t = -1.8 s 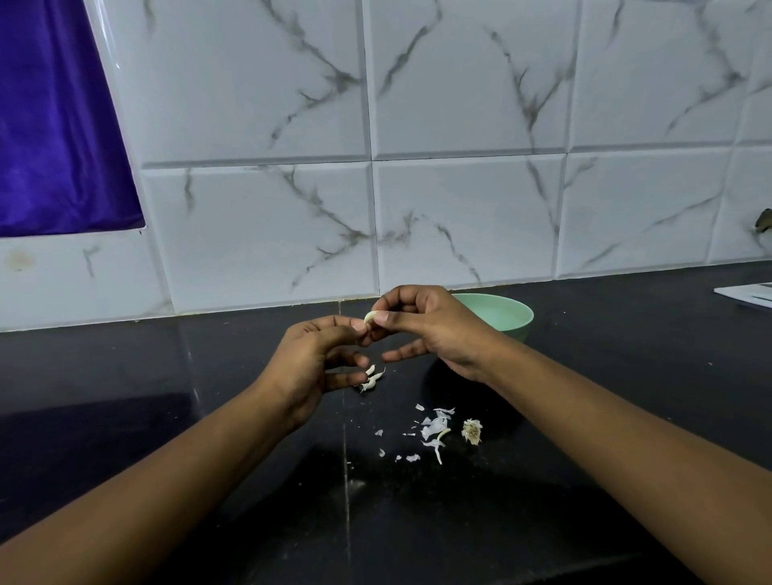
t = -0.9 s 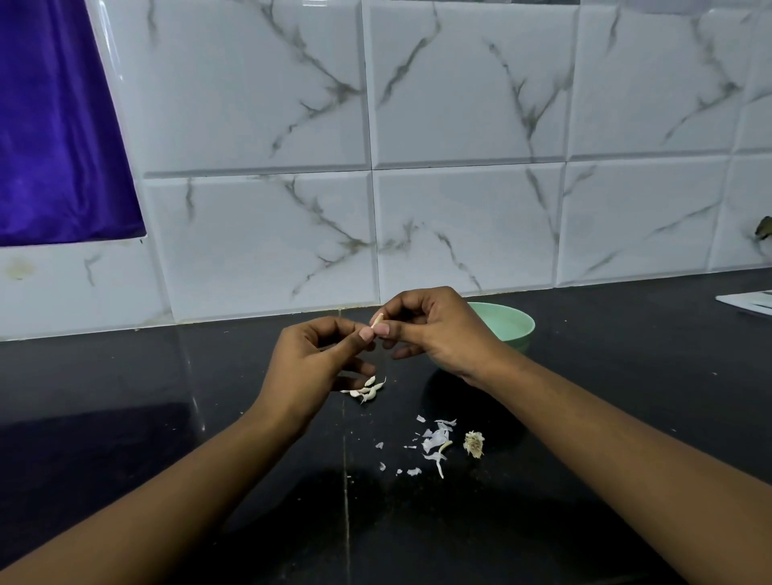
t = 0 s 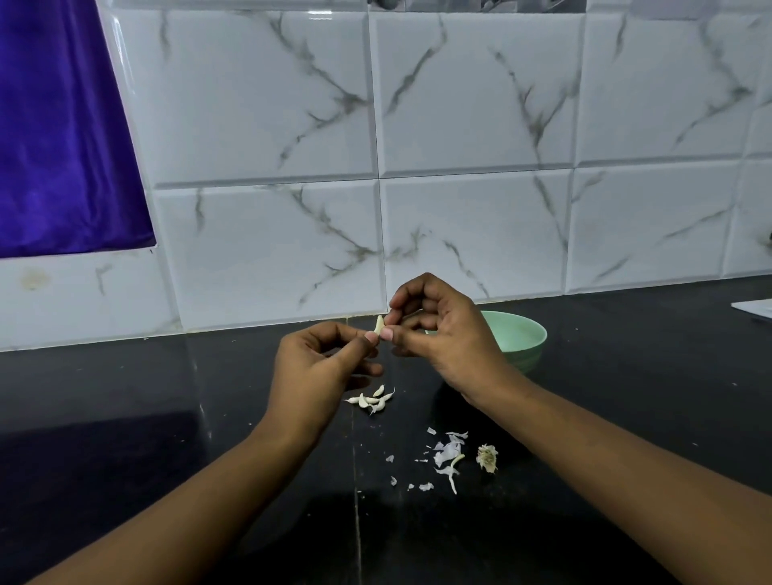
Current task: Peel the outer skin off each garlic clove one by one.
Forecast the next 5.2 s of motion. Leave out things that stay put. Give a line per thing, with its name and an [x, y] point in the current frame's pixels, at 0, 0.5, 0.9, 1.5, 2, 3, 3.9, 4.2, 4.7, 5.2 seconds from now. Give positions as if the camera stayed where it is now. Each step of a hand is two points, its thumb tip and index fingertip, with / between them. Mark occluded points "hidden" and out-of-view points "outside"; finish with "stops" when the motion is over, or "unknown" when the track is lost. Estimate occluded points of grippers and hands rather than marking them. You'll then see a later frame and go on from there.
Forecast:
small garlic clove: [379, 324] [378, 326] [374, 324] [384, 330] [382, 332] [379, 338] [379, 339] [377, 341] [378, 345] [394, 333]
left hand: [372, 335]/[372, 348] [377, 336]/[377, 352] [366, 333]/[370, 349] [375, 338]/[379, 344] [377, 335]/[382, 339] [372, 338]/[378, 347] [374, 341]/[376, 348] [379, 345]/[374, 351] [361, 340]/[366, 351] [386, 365]/[382, 349]
right hand: [381, 334]/[392, 309] [378, 333]/[389, 299] [377, 350]/[381, 316] [380, 338]/[382, 326] [381, 341]/[374, 331] [377, 343]/[374, 337] [377, 344]/[374, 338] [374, 345]/[372, 336] [379, 345]/[370, 335] [397, 334]/[388, 328]

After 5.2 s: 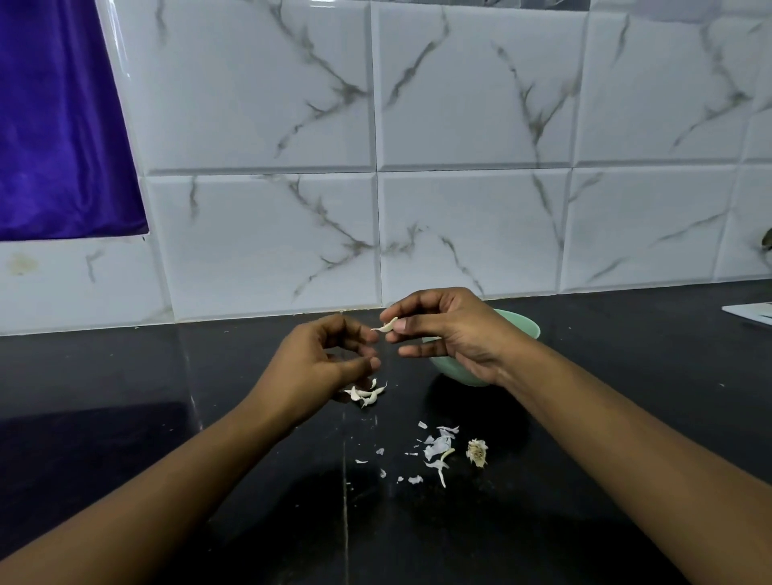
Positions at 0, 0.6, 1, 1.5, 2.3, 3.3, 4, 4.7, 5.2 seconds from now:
small garlic clove: [387, 326] [379, 330] [372, 331] [381, 331] [375, 339] [390, 328] [386, 336] [382, 345] [383, 332]
left hand: [378, 358]/[374, 342] [370, 335]/[374, 343] [370, 330]/[374, 344] [369, 332]/[371, 335] [368, 337]/[369, 348] [398, 357]/[383, 394] [381, 345]/[381, 332] [380, 352]/[376, 357] [378, 339]/[380, 345]
right hand: [390, 327]/[381, 321] [372, 336]/[374, 326] [373, 333]/[374, 324] [377, 332]/[378, 324] [376, 342]/[377, 331] [391, 330]/[389, 324] [386, 334]/[384, 328] [380, 337]/[381, 338] [383, 320]/[385, 332]

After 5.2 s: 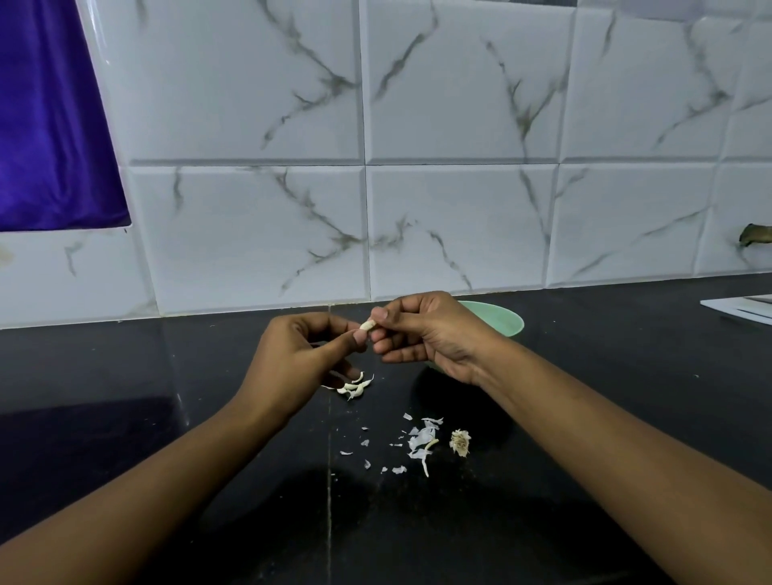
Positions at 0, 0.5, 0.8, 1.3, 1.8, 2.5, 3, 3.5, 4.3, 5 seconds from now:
small garlic clove: [368, 324] [362, 325] [359, 326] [367, 336] [371, 343] [363, 330] [367, 334] [358, 333] stops
left hand: [363, 332]/[365, 337] [359, 329]/[363, 339] [358, 328]/[362, 339] [366, 336]/[369, 353] [370, 346]/[375, 359] [358, 330]/[368, 348] [362, 335]/[364, 336] [356, 332]/[356, 340] [352, 334]/[360, 344] [357, 337]/[351, 345]
right hand: [368, 313]/[370, 325] [371, 322]/[367, 318] [374, 325]/[371, 313] [436, 286]/[431, 283] [471, 293]/[457, 292] [361, 343]/[352, 318] [364, 335]/[365, 312] [355, 339]/[358, 302] [353, 343]/[356, 299] [351, 338]/[361, 307]

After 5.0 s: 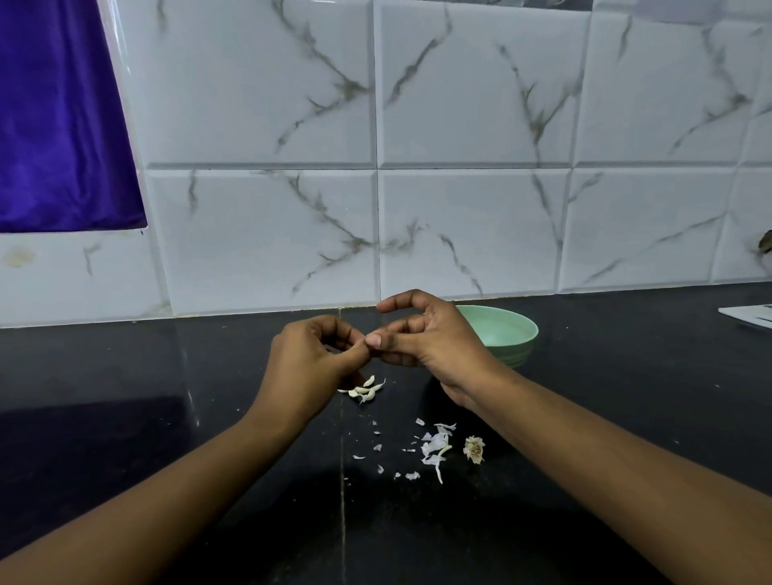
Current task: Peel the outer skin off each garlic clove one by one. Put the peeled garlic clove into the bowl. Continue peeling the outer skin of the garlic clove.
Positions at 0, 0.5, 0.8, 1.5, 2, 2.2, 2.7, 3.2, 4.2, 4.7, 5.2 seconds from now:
small garlic clove: [368, 341] [372, 340] [375, 335] [377, 340] [407, 320] [448, 295] hidden hidden hidden hidden hidden
left hand: [371, 340]/[365, 349] [359, 339]/[366, 345] [371, 340]/[373, 343] [376, 340]/[370, 342] [374, 349]/[370, 344] [400, 372]/[393, 375] [399, 391]/[405, 394] [339, 313]/[343, 340] [353, 397]/[365, 382] [352, 397]/[345, 395] [356, 394]/[351, 389]
right hand: [365, 342]/[375, 310] [371, 335]/[378, 303] [372, 335]/[379, 300] [377, 339]/[379, 302] [400, 336]/[395, 286] [442, 305]/[446, 260] [456, 286]/[439, 268] [399, 397]/[362, 407] [434, 394]/[403, 421] [395, 385]/[371, 386] [363, 389]/[360, 383]

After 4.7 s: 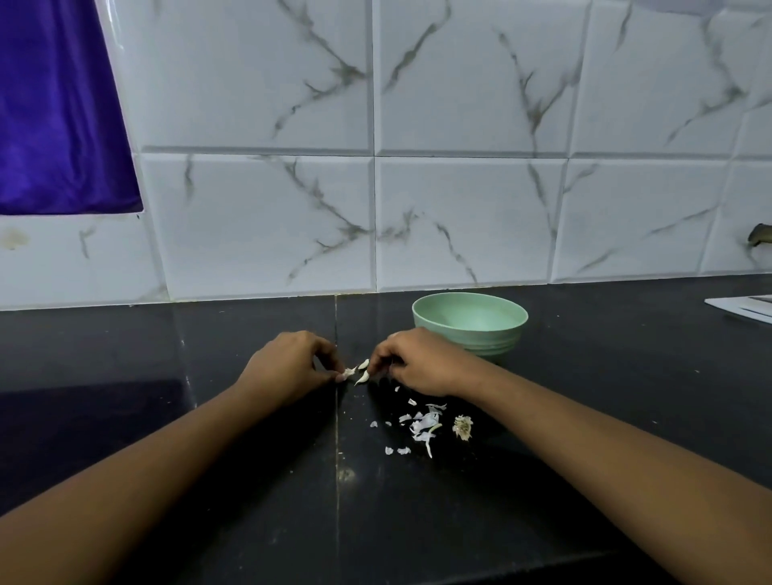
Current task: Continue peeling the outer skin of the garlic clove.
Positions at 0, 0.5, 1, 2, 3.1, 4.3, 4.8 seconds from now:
curved garlic clove: [350, 373] [351, 375] [363, 342] [380, 340] [369, 323] [376, 318] [373, 315]
left hand: [347, 379]/[340, 377] [351, 376]/[346, 371] [357, 348]/[355, 350] [371, 345]/[369, 347] [367, 329]/[369, 322] [371, 325]/[379, 316] [378, 325]/[376, 309]
right hand: [389, 368]/[366, 369] [358, 371]/[355, 365] [365, 335]/[366, 332] [382, 336]/[386, 330] [370, 323]/[371, 327] [376, 318]/[377, 327] [374, 316]/[373, 319]

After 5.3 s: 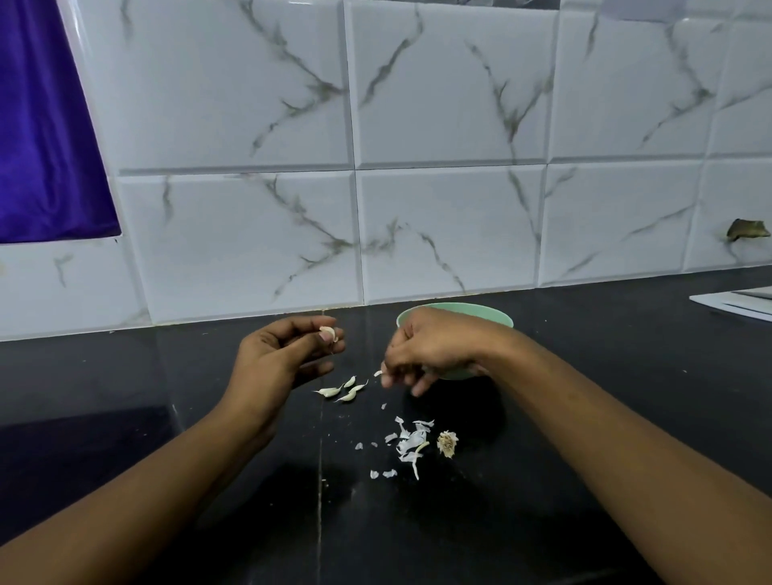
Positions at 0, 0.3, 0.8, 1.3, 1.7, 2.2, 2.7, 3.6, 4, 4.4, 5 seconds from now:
curved garlic clove: [328, 333] [345, 354] [350, 363] [361, 368] [357, 362] [358, 349] [352, 340] [373, 361] [352, 344] [358, 342] [360, 341]
left hand: [329, 333]/[334, 322] [346, 354]/[357, 348] [349, 365]/[362, 358] [355, 371]/[359, 371] [349, 363]/[355, 365] [358, 363]/[360, 357] [351, 353]/[353, 349] [365, 372]/[366, 372] [360, 351]/[358, 348] [356, 344]/[357, 341] [359, 348]/[356, 335]
right hand: [381, 365]/[381, 381] [383, 402]/[393, 392] [402, 371]/[378, 390] [376, 364]/[370, 362] [361, 354]/[363, 358] [364, 342]/[361, 348] [373, 360]/[375, 367] [383, 354]/[379, 351] [362, 342]/[359, 341] [360, 333]/[361, 341] [384, 364]/[392, 353]

